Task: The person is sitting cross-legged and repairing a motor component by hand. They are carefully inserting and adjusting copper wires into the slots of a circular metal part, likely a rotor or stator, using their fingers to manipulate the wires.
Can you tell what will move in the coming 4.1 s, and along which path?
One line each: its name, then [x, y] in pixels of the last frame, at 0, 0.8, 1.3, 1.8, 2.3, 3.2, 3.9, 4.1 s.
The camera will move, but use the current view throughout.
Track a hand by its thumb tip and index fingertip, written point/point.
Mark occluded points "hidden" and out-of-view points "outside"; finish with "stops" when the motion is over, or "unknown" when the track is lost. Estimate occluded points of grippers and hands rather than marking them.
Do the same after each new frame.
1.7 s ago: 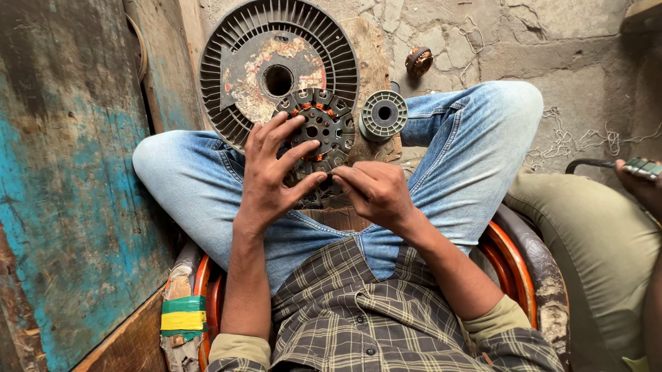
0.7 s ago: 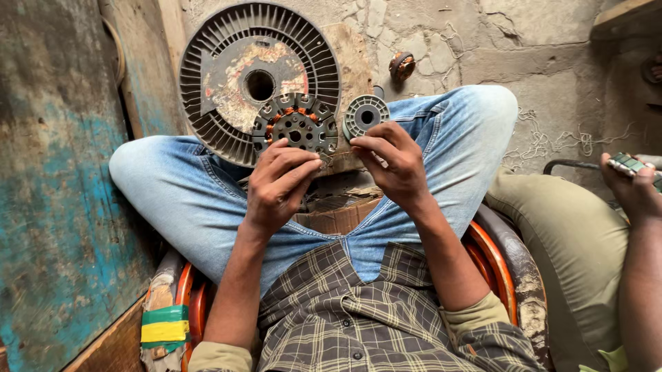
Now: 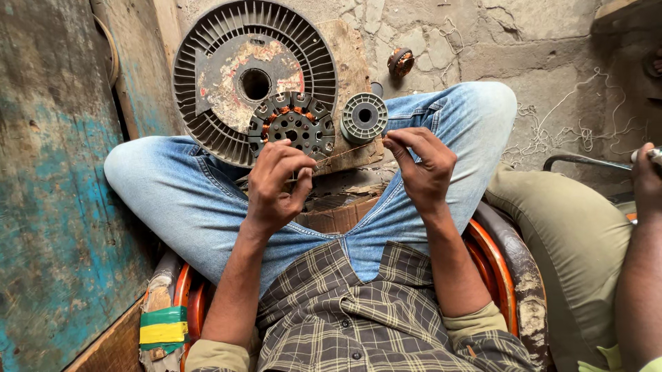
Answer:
thin copper wire: [349, 151] [334, 152] [310, 151] [321, 137] [319, 158] [305, 137] [323, 160] [315, 176]
left hand: [309, 167]/[314, 163] [308, 167]/[310, 160] [305, 163]/[302, 150] [311, 179]/[306, 157] [315, 177]/[306, 154] [313, 183]/[304, 154] [311, 181]/[308, 151] [308, 183]/[302, 147]
right hand: [386, 142]/[389, 134] [366, 167]/[371, 134] [318, 153]/[324, 148] [327, 141]/[335, 140] [324, 174]/[323, 162] [308, 134]/[311, 129] [326, 167]/[328, 165] [320, 183]/[319, 177]

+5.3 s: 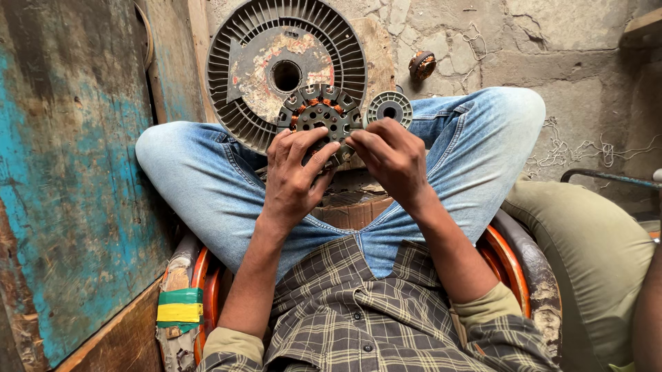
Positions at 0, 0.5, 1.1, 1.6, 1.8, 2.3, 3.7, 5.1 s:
thin copper wire: [344, 141] [355, 147] [337, 178] [341, 167] [335, 146] [345, 141] [340, 168] [356, 125]
right hand: [349, 141]/[358, 135] [363, 157]/[363, 146] [344, 182]/[348, 179] [345, 173]/[348, 169] [335, 150]/[342, 145] [350, 142]/[355, 138] [344, 172]/[345, 165] [371, 116]/[368, 106]

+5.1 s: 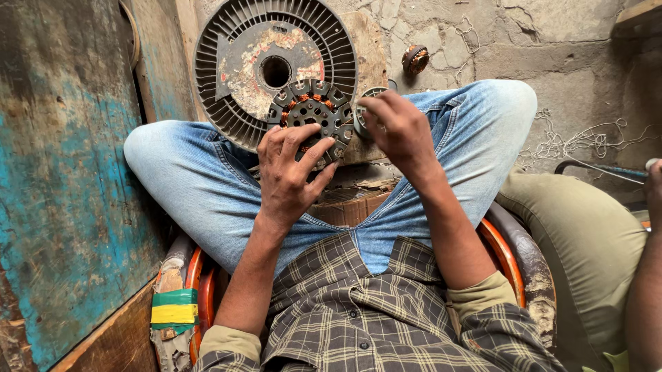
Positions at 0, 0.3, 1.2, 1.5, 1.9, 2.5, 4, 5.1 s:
thin copper wire: [350, 122] [356, 113] [360, 90] [361, 89] [378, 102] [368, 88] [335, 139] [335, 170]
right hand: [364, 112]/[362, 102] [368, 76]/[366, 71] [363, 48]/[364, 32] [367, 62]/[371, 43] [407, 85]/[410, 72] [392, 36]/[377, 40] [344, 150]/[344, 123] [342, 177]/[340, 170]

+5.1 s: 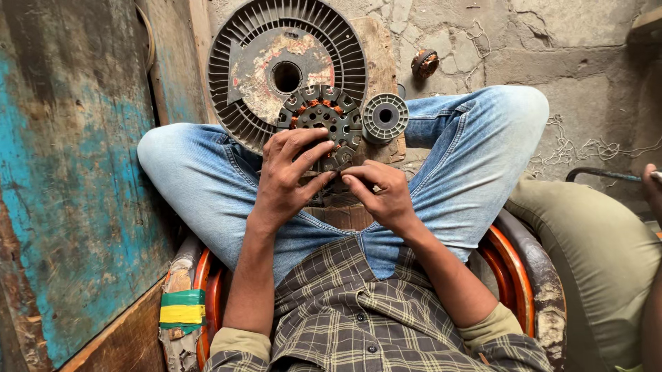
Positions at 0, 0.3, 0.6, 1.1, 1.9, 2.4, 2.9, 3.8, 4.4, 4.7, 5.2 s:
thin copper wire: [339, 173] [336, 155] [326, 127] [349, 156] [337, 174] [333, 117] [347, 147] [332, 121] [350, 152] [340, 168] [332, 142]
right hand: [346, 179]/[345, 172] [340, 158]/[341, 157] [330, 122]/[335, 116] [357, 162]/[358, 153] [344, 180]/[340, 178] [336, 120]/[338, 111] [352, 158]/[351, 150] [332, 120]/[338, 116] [359, 161]/[354, 151] [343, 180]/[343, 172] [335, 147]/[342, 141]

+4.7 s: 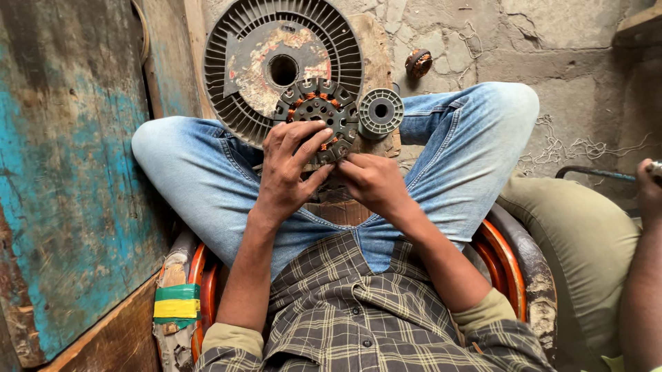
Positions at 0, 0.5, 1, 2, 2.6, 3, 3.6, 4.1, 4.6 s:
thin copper wire: [337, 163] [331, 136] [343, 138] [336, 131] [347, 142] [342, 159] [329, 161] [328, 116] [346, 141]
right hand: [341, 175]/[341, 167] [333, 141]/[341, 135] [357, 147]/[356, 142] [338, 135]/[340, 127] [353, 144]/[355, 137] [344, 168]/[343, 161] [337, 161]/[337, 154] [328, 111]/[338, 107] [357, 152]/[355, 144]

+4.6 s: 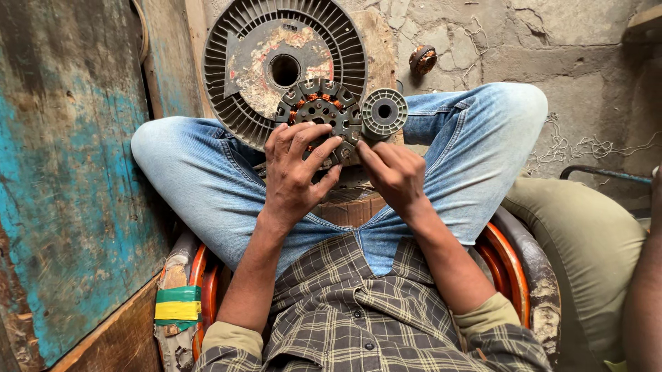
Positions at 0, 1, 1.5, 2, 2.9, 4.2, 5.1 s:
thin copper wire: [354, 144] [333, 125] [352, 145] [343, 167] [354, 126] [332, 136] [347, 161]
right hand: [364, 155]/[363, 147] [333, 126]/[337, 118] [361, 155]/[362, 146] [347, 175]/[350, 172] [363, 133]/[364, 125] [334, 142]/[342, 137] [348, 167]/[351, 163]

